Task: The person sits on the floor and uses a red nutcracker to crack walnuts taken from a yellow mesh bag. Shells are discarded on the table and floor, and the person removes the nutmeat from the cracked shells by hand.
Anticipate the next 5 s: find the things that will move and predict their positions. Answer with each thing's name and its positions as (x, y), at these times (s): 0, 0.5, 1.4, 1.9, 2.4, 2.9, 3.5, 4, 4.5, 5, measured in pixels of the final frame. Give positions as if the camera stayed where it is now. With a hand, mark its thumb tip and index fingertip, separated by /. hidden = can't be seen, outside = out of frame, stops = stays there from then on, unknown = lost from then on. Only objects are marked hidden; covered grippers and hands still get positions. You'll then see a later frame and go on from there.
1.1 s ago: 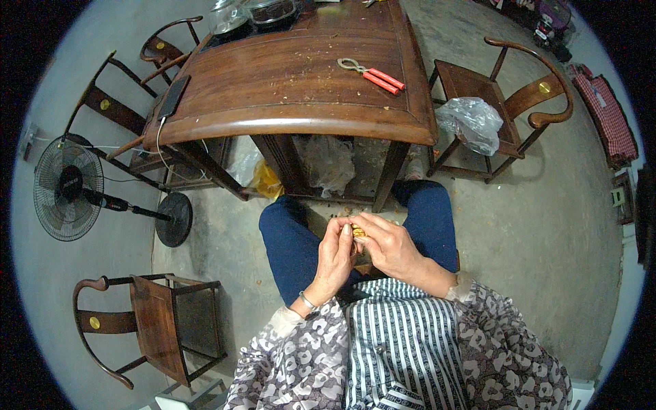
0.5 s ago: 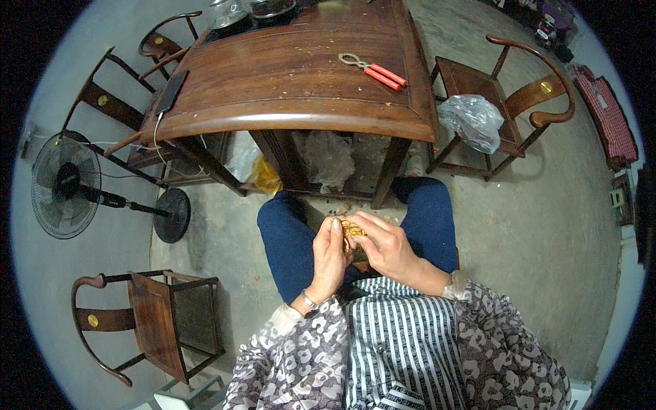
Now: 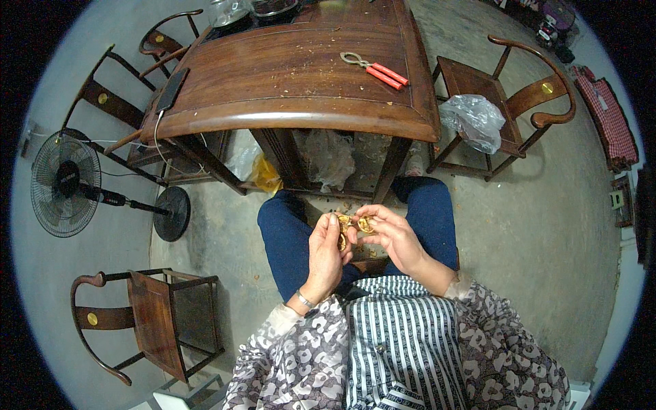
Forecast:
cracked walnut with kernel inside: (365, 223) (379, 232) (390, 220) (396, 219) (398, 218) (389, 225) (377, 234) (364, 226) stops
small walnut kernel piece: hidden (354, 225) (367, 211) (371, 210) (372, 209) (378, 205) (343, 222) (343, 241) (334, 237) (333, 240)
left hand: (333, 216)/(346, 221) (342, 219)/(351, 229) (341, 221)/(353, 221) (336, 220)/(354, 214) (319, 212)/(339, 206) (331, 218)/(334, 208) (336, 219)/(342, 215) (367, 235)/(362, 215) (357, 228)/(354, 212) (334, 222)/(341, 215)
right hand: (370, 221)/(359, 213) (363, 231)/(359, 217) (371, 217)/(368, 210) (378, 212)/(371, 208) (379, 210)/(371, 207) (385, 206)/(375, 204) (378, 207)/(357, 223) (379, 206)/(356, 206) (370, 219)/(357, 210) (376, 213)/(357, 213)

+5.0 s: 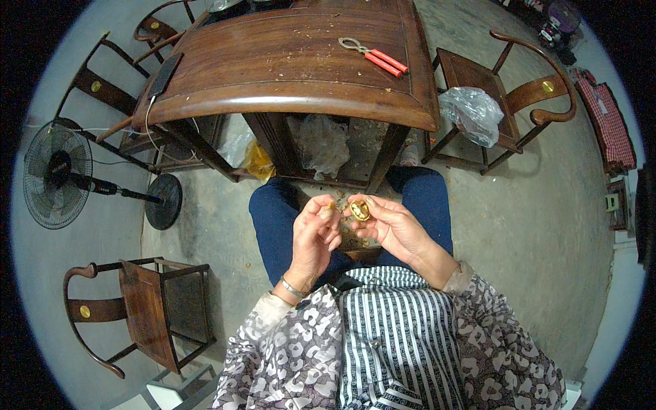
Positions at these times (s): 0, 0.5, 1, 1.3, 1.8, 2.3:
left hand: (328, 210)/(335, 203) (350, 216)/(346, 215) (347, 215)/(347, 209) (341, 213)/(343, 210) (351, 221)/(344, 209) (353, 221)/(346, 206)

